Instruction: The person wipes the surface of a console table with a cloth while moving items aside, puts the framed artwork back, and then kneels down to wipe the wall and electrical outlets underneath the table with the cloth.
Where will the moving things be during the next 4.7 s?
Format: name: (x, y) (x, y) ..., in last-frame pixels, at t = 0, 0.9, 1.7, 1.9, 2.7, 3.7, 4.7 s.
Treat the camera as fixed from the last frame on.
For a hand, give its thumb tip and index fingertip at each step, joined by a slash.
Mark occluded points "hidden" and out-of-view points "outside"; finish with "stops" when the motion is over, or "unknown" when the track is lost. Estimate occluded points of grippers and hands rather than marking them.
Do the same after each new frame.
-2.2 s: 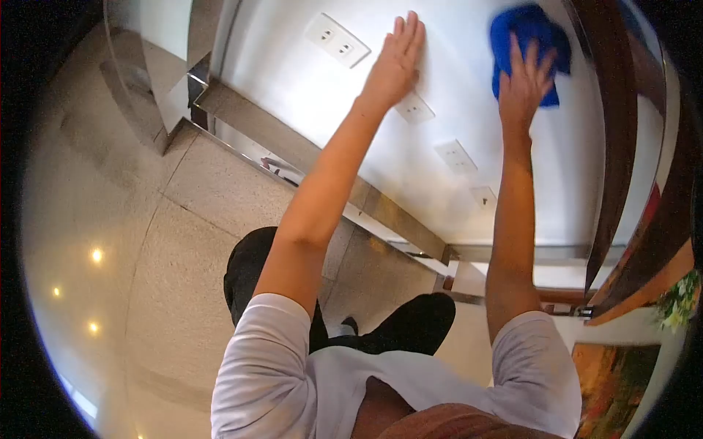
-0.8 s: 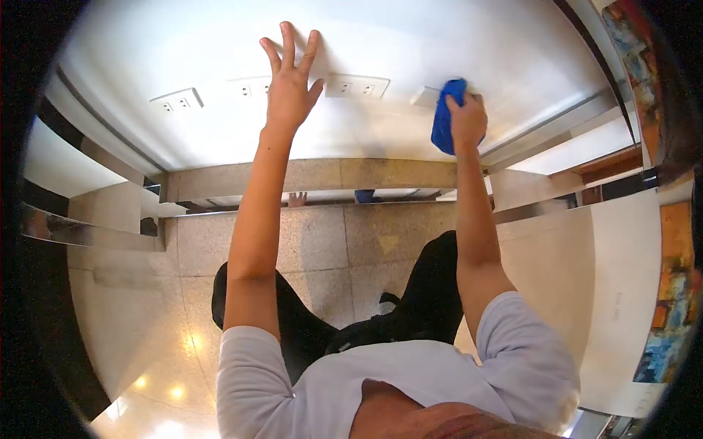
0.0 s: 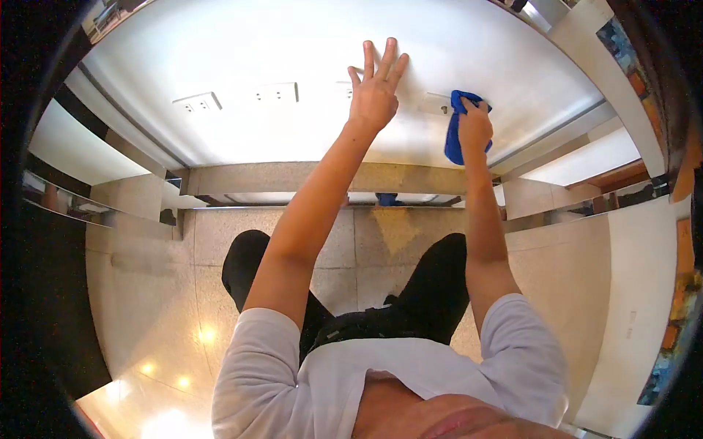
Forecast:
blue cleaning cloth: (461, 125) (440, 144) (429, 156) (423, 126) (413, 118) (411, 130) (418, 127)
left hand: (382, 90)/(406, 57) (384, 91)/(408, 56) (384, 90)/(407, 57) (395, 92)/(424, 65) (398, 95)/(421, 71) (392, 98)/(420, 72) (393, 101)/(421, 73)
right hand: (464, 111)/(463, 100) (451, 131)/(463, 123) (436, 143)/(446, 134) (431, 117)/(445, 111) (404, 120)/(416, 108) (411, 127)/(423, 118) (425, 123)/(433, 114)

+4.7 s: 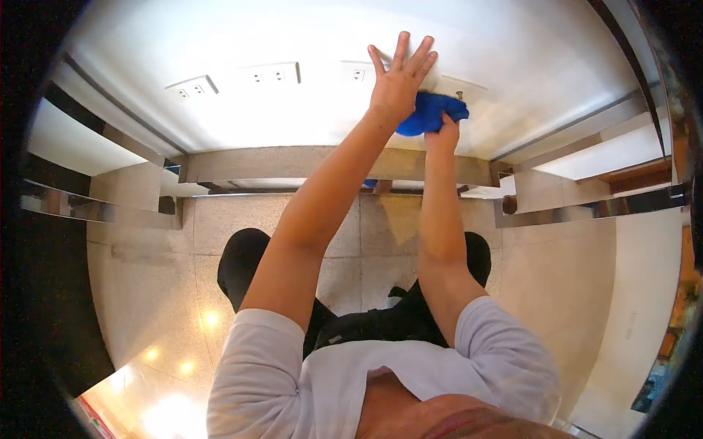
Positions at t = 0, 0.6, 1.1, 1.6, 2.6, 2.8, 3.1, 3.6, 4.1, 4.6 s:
blue cleaning cloth: (431, 113) (402, 142) (394, 90) (387, 89) (371, 103) (368, 100) (376, 91) (379, 101) (369, 94) (366, 101)
left hand: (405, 83)/(437, 54) (334, 86)/(348, 44) (338, 107)/(323, 67) (344, 112)/(324, 70) (353, 117)/(330, 74) stops
right hand: (438, 109)/(447, 99) (418, 135)/(412, 114) (382, 79)/(387, 67) (382, 77)/(381, 63) (377, 92)/(370, 73) (369, 80)/(373, 68) (357, 73)/(365, 61) (375, 76)/(380, 65) (355, 76)/(361, 60) (362, 76)/(368, 62)

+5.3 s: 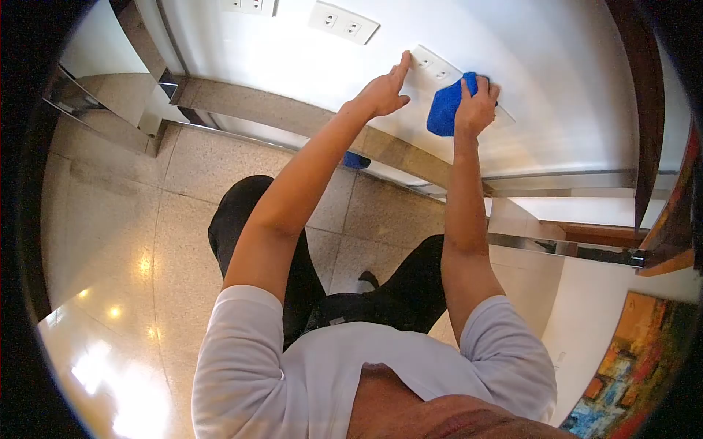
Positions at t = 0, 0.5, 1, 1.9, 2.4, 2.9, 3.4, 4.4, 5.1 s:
blue cleaning cloth: (451, 104) (447, 103) (460, 102) (448, 105) (442, 105) (427, 101) (444, 98) (422, 119) (399, 93)
left hand: (407, 98)/(404, 49) (407, 102)/(402, 51) (405, 102)/(402, 51) (408, 100)/(403, 51) (405, 103)/(400, 51) (405, 101)/(399, 50) (409, 100)/(403, 48) (403, 90)/(405, 48) (408, 73)/(404, 49)
right hand: (466, 81)/(476, 76) (455, 75)/(464, 68) (452, 74)/(456, 67) (450, 86)/(448, 72) (448, 80)/(449, 68) (433, 74)/(433, 63) (474, 78)/(482, 79) (454, 100)/(453, 92) (422, 76)/(422, 70)

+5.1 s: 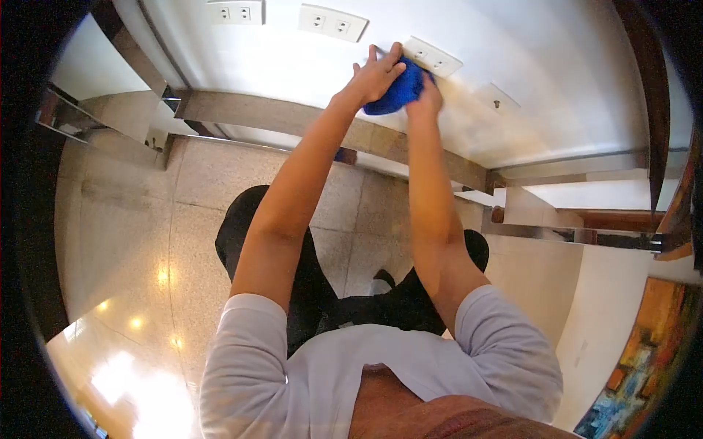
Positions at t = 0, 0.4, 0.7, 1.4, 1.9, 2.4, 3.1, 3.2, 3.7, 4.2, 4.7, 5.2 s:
blue cleaning cloth: (400, 88) (383, 95) (398, 87) (391, 66) (354, 100) (328, 112) outside outside outside (541, 40) outside hidden
left hand: (404, 66)/(398, 44) (399, 55)/(394, 36) (411, 88)/(403, 53) (394, 74)/(393, 45) (336, 86)/(351, 77) (307, 98)/(329, 92) (209, 101)/(235, 84) (200, 98)/(222, 82) (210, 116)/(223, 106) (176, 183)/(184, 175) (167, 200)/(175, 193) (166, 200)/(174, 192)
right hand: (421, 69)/(420, 63) (408, 65)/(411, 55) (425, 62)/(427, 54) (449, 60)/(441, 48) (452, 63)/(440, 48) (438, 65)/(434, 47) outside outside outside (549, 33)/(579, 23) unknown

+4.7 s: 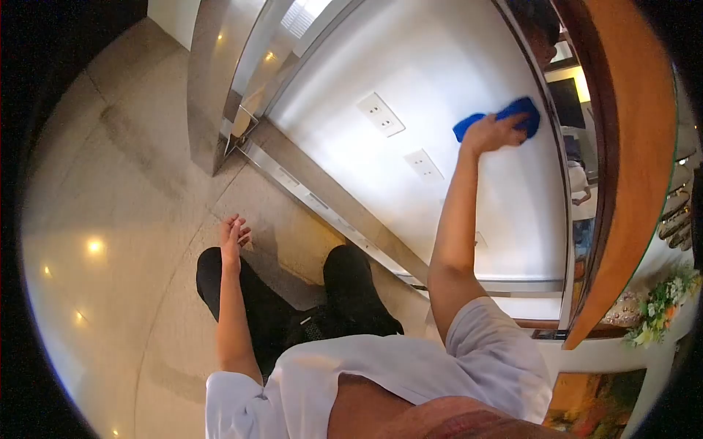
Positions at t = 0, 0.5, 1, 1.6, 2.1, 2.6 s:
blue cleaning cloth: (503, 121) (424, 28) (422, 3) (345, 52) (290, 125) (311, 229)
left hand: (236, 221)/(237, 215) (234, 220)/(236, 214) (230, 219)/(233, 213) (224, 218)/(226, 212) (226, 218)/(227, 214) (276, 226)/(298, 209)
right hand: (494, 115)/(526, 117) (412, 28)/(416, 7) outside (330, 59)/(329, 46) (298, 110)/(289, 98) (341, 209)/(314, 201)

